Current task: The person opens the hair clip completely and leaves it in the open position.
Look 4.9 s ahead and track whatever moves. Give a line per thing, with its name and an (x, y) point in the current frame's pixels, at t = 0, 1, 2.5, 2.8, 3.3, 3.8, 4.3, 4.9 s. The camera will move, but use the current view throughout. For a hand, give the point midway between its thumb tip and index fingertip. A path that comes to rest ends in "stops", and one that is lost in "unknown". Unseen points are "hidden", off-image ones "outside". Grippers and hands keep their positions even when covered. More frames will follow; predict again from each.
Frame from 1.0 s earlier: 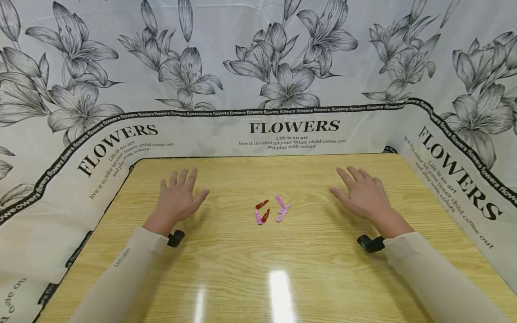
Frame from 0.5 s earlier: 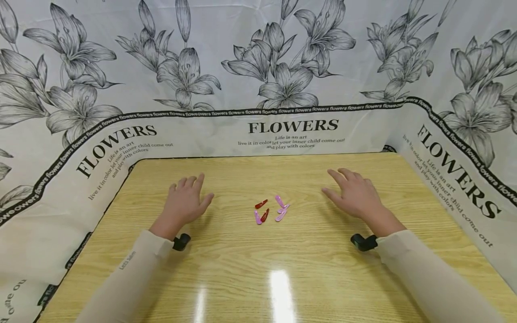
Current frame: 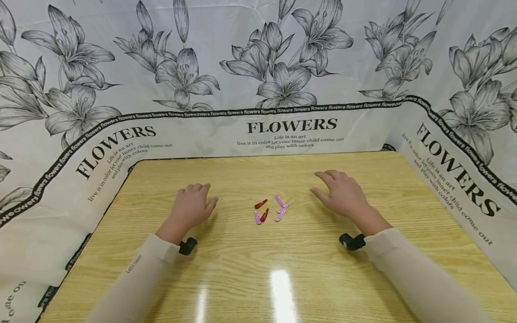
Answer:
left hand: (222, 192) (231, 200) (253, 214) (259, 216) (266, 219) stops
right hand: (321, 180) (299, 190) (285, 202) (283, 204) (280, 205) (276, 206) stops

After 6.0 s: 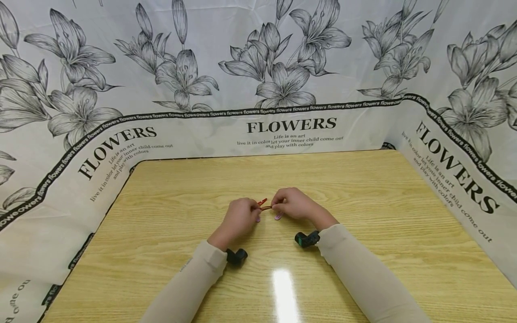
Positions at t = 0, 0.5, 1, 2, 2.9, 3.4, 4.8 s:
right hand: (280, 207) (280, 204) (281, 203) (282, 202) (283, 203) (283, 205) (283, 217)

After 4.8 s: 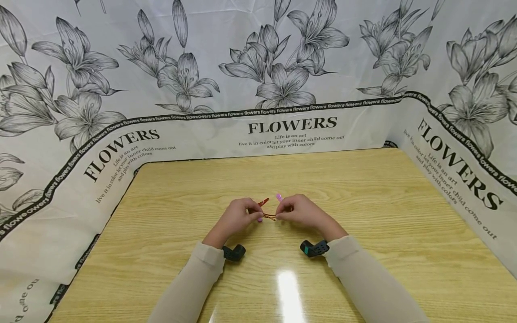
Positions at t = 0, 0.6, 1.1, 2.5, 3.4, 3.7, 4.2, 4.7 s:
left hand: (271, 215) (271, 221) (271, 224) (270, 223) (265, 218) (261, 217) stops
right hand: (284, 216) (284, 221) (284, 223) (285, 224) (281, 216) (277, 213) (272, 210) (267, 208)

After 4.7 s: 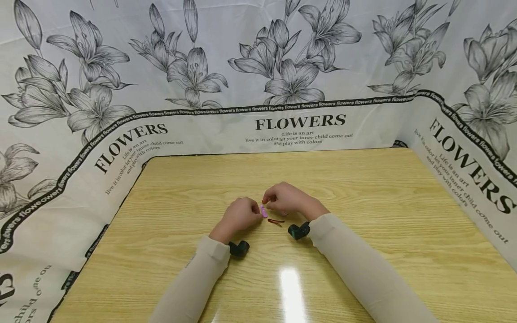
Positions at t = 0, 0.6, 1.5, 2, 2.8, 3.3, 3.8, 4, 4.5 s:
left hand: (267, 216) (269, 217) (271, 216) (268, 216) (265, 214) (266, 210) (269, 208) stops
right hand: (273, 205) (271, 204) (270, 205) (270, 205) (275, 202) (278, 201) (282, 203) (283, 203) (286, 205)

